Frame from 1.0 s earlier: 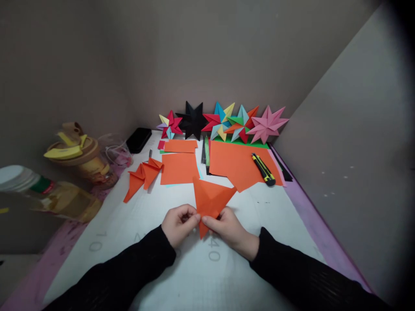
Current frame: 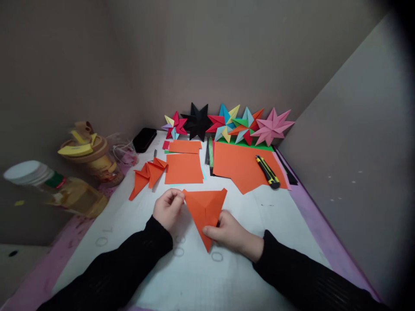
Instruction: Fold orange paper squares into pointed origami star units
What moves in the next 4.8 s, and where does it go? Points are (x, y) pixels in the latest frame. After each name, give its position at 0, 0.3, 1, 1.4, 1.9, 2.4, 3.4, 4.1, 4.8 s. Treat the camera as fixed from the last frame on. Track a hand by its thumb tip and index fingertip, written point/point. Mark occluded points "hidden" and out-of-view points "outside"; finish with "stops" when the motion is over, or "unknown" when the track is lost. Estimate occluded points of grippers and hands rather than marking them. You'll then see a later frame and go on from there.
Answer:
orange folded origami paper: (206, 212) (212, 202) (215, 199) (217, 195) (221, 193) (220, 193) (197, 212) (203, 207) (206, 210)
left hand: (182, 194)/(182, 199) (191, 199)/(190, 206) (205, 214)/(199, 221) (208, 218)/(203, 227) (207, 222)/(202, 230) (208, 223)/(201, 220) (184, 192)/(189, 190) (198, 203)/(189, 202) (192, 218)/(202, 206)
right hand: (206, 231)/(209, 234) (206, 221)/(213, 229) (207, 213)/(213, 225) (209, 211)/(213, 223) (212, 206)/(216, 217) (211, 207)/(214, 216) (214, 212)/(213, 213) (214, 207)/(210, 201) (218, 220)/(207, 208)

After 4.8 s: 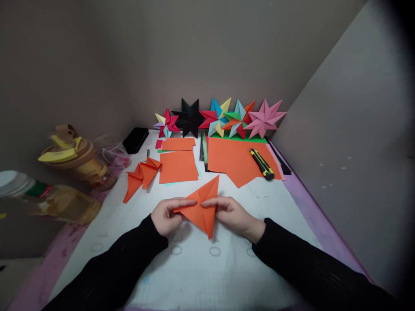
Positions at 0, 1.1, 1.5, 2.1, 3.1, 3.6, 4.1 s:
orange folded origami paper: (202, 207) (205, 192) (206, 190) (199, 200) (195, 204) stops
left hand: (187, 217)/(197, 204) (190, 208)/(189, 207) (190, 204)/(184, 206) (196, 215)/(193, 206) (195, 206)/(186, 211) stops
right hand: (214, 217)/(203, 206) (214, 203)/(216, 204) (217, 196)/(220, 199) (209, 214)/(207, 215) (213, 200)/(212, 198) (209, 207)/(207, 205) (212, 202)/(218, 201)

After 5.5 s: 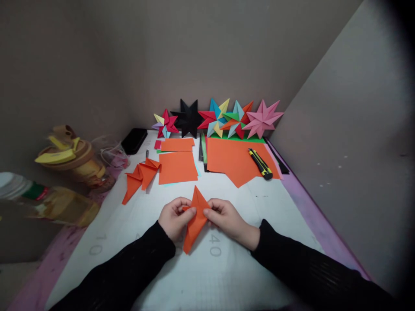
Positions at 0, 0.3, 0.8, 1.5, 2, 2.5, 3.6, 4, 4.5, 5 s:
orange folded origami paper: (196, 218) (201, 223) (200, 220) (188, 205) (179, 197) (196, 207) (200, 217) (179, 195) (201, 217) (204, 218)
left hand: (199, 209)/(193, 208) (196, 209)/(193, 218) (201, 211)/(198, 209) (188, 198)/(185, 192) (178, 190)/(175, 185) (196, 207)/(194, 204) (202, 215)/(201, 213) (174, 188)/(171, 195) (197, 210)/(192, 222) (189, 202)/(191, 202)
right hand: (204, 212)/(209, 218) (205, 211)/(210, 217) (204, 211)/(211, 216) (198, 220)/(205, 225) (202, 217)/(209, 222) (198, 216)/(208, 221) (202, 212)/(207, 218) (202, 219)/(205, 223) (206, 207)/(213, 215) (208, 205)/(215, 212)

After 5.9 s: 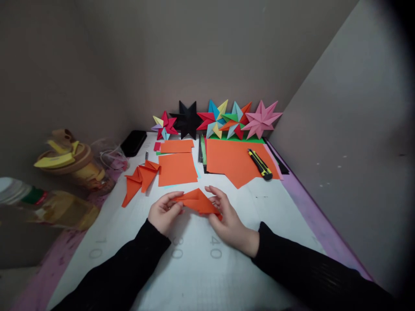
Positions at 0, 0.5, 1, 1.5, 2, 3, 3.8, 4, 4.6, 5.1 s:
orange folded origami paper: (198, 202) (204, 208) (200, 201) (197, 195) (195, 204) (198, 200) (194, 211) (195, 216) (195, 210) (198, 215)
left hand: (184, 201)/(182, 193) (183, 198)/(181, 198) (186, 202)/(184, 209) (182, 202)/(182, 204) (182, 203)/(184, 206) (184, 205)/(180, 216) (176, 205)/(187, 198) (181, 202)/(187, 202) (195, 209)/(194, 213) (198, 212)/(196, 219)
right hand: (211, 214)/(210, 189) (212, 198)/(210, 197) (207, 206)/(206, 198) (217, 194)/(213, 196) (211, 202)/(208, 200) (214, 192)/(210, 198) (205, 211)/(200, 210) (204, 213)/(199, 212) (202, 210)/(203, 214) (205, 209)/(206, 214)

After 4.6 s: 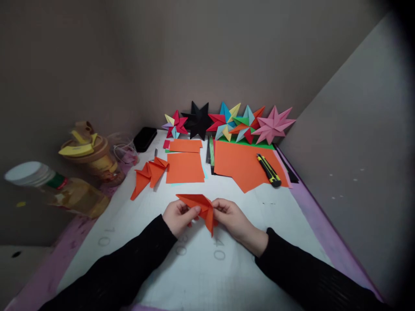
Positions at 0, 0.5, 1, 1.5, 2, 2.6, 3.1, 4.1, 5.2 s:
orange folded origami paper: (202, 209) (205, 214) (206, 216) (205, 220) (211, 223) (210, 221) (211, 224) (214, 225) (210, 213)
left hand: (202, 208)/(200, 212) (205, 212)/(202, 218) (204, 214)/(200, 224) (196, 206)/(194, 190) (196, 210)/(204, 207) (198, 210)/(204, 208) (197, 217)/(206, 211) (209, 219)/(203, 215) (204, 217)/(208, 213)
right hand: (209, 209)/(209, 213) (212, 209)/(213, 214) (214, 209)/(214, 213) (211, 213)/(212, 220) (216, 210)/(211, 213) (217, 211)/(212, 215) (217, 214)/(211, 214) (221, 212)/(217, 215) (212, 218)/(208, 214)

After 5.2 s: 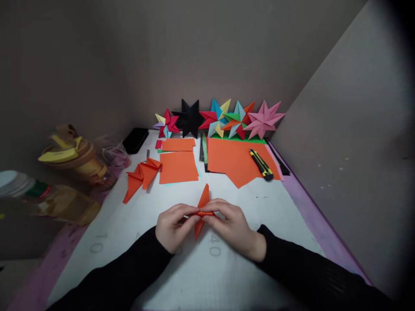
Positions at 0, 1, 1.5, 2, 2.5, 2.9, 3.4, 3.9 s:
orange folded origami paper: (203, 212) (205, 215) (205, 210) (204, 216) (204, 215) (203, 217) (204, 221) (210, 211)
left hand: (197, 216)/(201, 212) (198, 221)/(203, 220) (198, 222)/(202, 223) (195, 219)/(200, 222) (196, 220)/(201, 222) (197, 221)/(202, 224) (199, 225)/(204, 228) (196, 219)/(201, 219)
right hand: (205, 216)/(201, 212) (207, 219)/(206, 220) (207, 219)/(205, 220) (210, 217)/(202, 213) (207, 217)/(206, 221) (208, 216)/(208, 224) (207, 220)/(206, 229) (211, 203)/(211, 187)

